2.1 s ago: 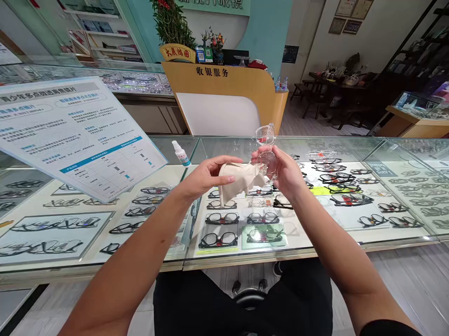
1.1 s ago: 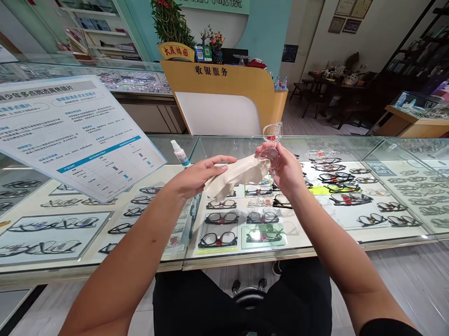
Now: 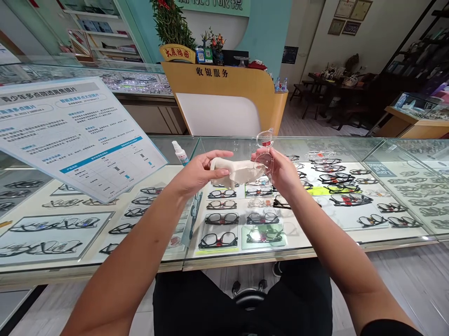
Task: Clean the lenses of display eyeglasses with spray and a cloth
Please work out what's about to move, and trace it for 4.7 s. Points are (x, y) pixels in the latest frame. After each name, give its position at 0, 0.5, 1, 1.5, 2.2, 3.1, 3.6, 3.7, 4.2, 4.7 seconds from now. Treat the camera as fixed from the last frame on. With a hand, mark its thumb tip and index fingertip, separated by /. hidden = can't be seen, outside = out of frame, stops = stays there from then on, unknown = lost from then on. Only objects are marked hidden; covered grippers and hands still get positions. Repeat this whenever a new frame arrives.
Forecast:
clear-framed eyeglasses: (265, 152) (255, 157) (250, 160) (248, 165) (252, 163) (250, 163) (247, 163) (248, 163) (241, 171) (240, 173)
beige cleaning cloth: (237, 171) (229, 170) (230, 177) (233, 178) (232, 172) (238, 174) (228, 170) (225, 167) (220, 165) (226, 174)
left hand: (234, 171)/(233, 157) (227, 161)/(223, 158) (238, 168)/(230, 165) (237, 165)/(231, 167) (220, 148)/(214, 154) (222, 157)/(227, 151) (229, 153)/(226, 161) (226, 151)/(224, 158) (234, 163)/(214, 155) (236, 162)/(198, 169)
right hand: (268, 146)/(258, 152) (260, 151)/(250, 161) (254, 159)/(242, 168) (248, 165)/(237, 173) (254, 161)/(244, 170) (254, 160)/(245, 172) (251, 164)/(240, 174) (252, 163)/(242, 173) (241, 173)/(234, 189) (239, 176)/(234, 192)

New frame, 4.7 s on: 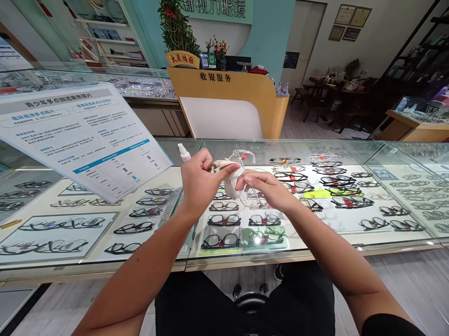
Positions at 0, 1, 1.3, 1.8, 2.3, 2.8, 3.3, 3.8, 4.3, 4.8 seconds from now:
beige cleaning cloth: (230, 175) (232, 166) (233, 174) (238, 161) (234, 163) (235, 160) (233, 162) stops
left hand: (240, 163)/(204, 170) (238, 161)/(229, 161) (242, 161)/(235, 165) (238, 157)/(229, 154) (237, 158)/(222, 155) (246, 163)/(245, 171) (249, 172)/(241, 165) (248, 173)/(242, 168) (247, 175)/(241, 167) (249, 169)/(240, 166)

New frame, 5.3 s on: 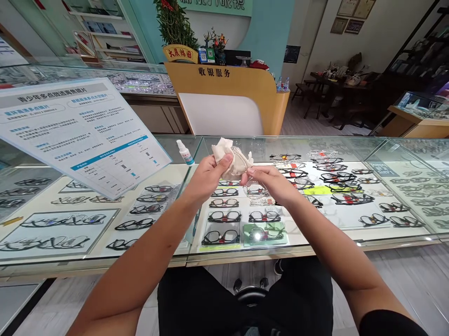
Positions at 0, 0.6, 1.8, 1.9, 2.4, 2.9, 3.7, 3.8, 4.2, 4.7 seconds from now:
clear-framed eyeglasses: (248, 173) (245, 172) (244, 171) (244, 171) (257, 154) (252, 156) stops
beige cleaning cloth: (233, 159) (230, 159) (228, 159) (230, 161) (244, 169) (245, 174) (245, 172) (245, 172) (243, 174) (249, 175)
left hand: (233, 154)/(236, 167) (250, 164)/(240, 165) (241, 157)/(236, 162) (237, 153)/(236, 162) (246, 161)/(246, 178) (261, 178)/(254, 177) (259, 175)/(255, 169) (260, 175)/(255, 166) (249, 165)/(253, 166) (259, 177)/(258, 169)
right hand: (246, 168)/(243, 185) (244, 171)/(240, 187) (244, 169)/(238, 186) (243, 168)/(237, 184) (262, 151)/(249, 162) (256, 157)/(242, 162) (256, 157)/(243, 162) (255, 157)/(244, 163) (252, 160)/(246, 168) (258, 155)/(251, 162)

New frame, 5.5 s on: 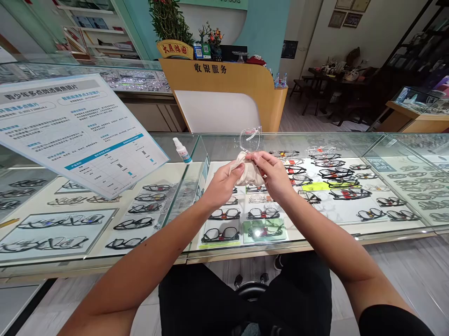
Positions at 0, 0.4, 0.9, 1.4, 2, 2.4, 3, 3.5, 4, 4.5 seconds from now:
clear-framed eyeglasses: (250, 152) (251, 153) (252, 152) (256, 148) (249, 153) (258, 148) (249, 155) (248, 154) (261, 146) (261, 146)
beige cleaning cloth: (246, 171) (242, 171) (244, 171) (241, 164) (246, 170) (242, 166) (230, 170) (239, 175) (252, 170) (249, 168)
left hand: (246, 164)/(253, 165) (254, 169)/(252, 160) (243, 158)/(252, 163) (231, 147)/(245, 151) (257, 171)/(253, 173) (235, 151)/(244, 156) (224, 147)/(240, 147) (234, 149)/(245, 156) (240, 160)/(234, 159) (249, 164)/(250, 165)
right hand: (252, 153)/(246, 160) (252, 154)/(244, 160) (253, 153)/(247, 159) (257, 150)/(251, 156) (253, 153)/(248, 160) (260, 147)/(256, 154) (252, 155)/(247, 161) (252, 154)/(248, 160) (264, 142)/(261, 149) (265, 142)/(261, 149)

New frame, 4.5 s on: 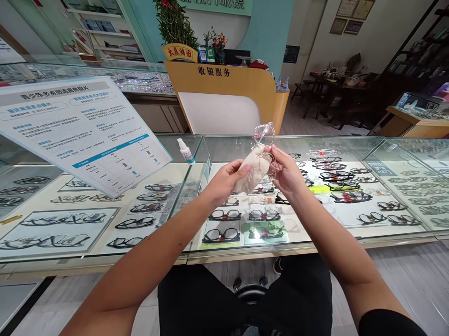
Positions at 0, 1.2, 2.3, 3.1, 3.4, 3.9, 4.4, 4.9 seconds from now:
clear-framed eyeglasses: (265, 147) (261, 150) (252, 154) (253, 154) (252, 155) (247, 160) (243, 165) (242, 148)
beige cleaning cloth: (253, 169) (249, 169) (252, 182) (252, 182) (248, 182) (234, 162) (237, 172) (226, 164)
left hand: (253, 165)/(253, 166) (241, 158)/(244, 157) (259, 173)/(244, 165) (256, 168)/(256, 176) (256, 165)/(256, 169) (227, 145)/(238, 153) (241, 155)/(238, 152) (222, 140)/(224, 147)
right hand: (269, 144)/(264, 151) (269, 146)/(263, 155) (257, 154)/(251, 163) (257, 153)/(251, 162) (255, 156)/(248, 163) (250, 161)/(247, 171) (242, 173)/(241, 180) (256, 155)/(251, 166)

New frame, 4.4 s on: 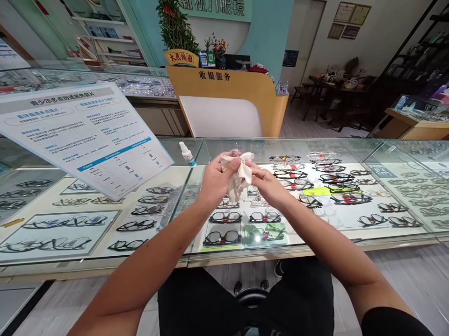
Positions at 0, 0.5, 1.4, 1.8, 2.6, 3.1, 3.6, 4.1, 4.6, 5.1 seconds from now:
clear-framed eyeglasses: (244, 168) (243, 151) (254, 169) (257, 160) (255, 52) (250, 76) (253, 80) (255, 77) (253, 82) (253, 83)
beige cleaning cloth: (238, 175) (228, 167) (209, 163) stops
left hand: (242, 158)/(239, 155) (224, 144)/(225, 150) (253, 181)/(245, 153) (247, 173)/(233, 146) (244, 89)/outside (244, 99)/(211, 45) (242, 100)/(217, 53) (242, 99)/(213, 53) (246, 101)/(216, 55) (250, 102)/(221, 58)
right hand: (243, 176)/(242, 182) (257, 158)/(252, 168) (257, 170)/(261, 182) (291, 144)/(289, 152) (295, 102)/(333, 15) (272, 101)/(284, 72) (276, 101)/(286, 77) (280, 98)/(287, 74) (277, 101)/(278, 81) (277, 104)/(276, 85)

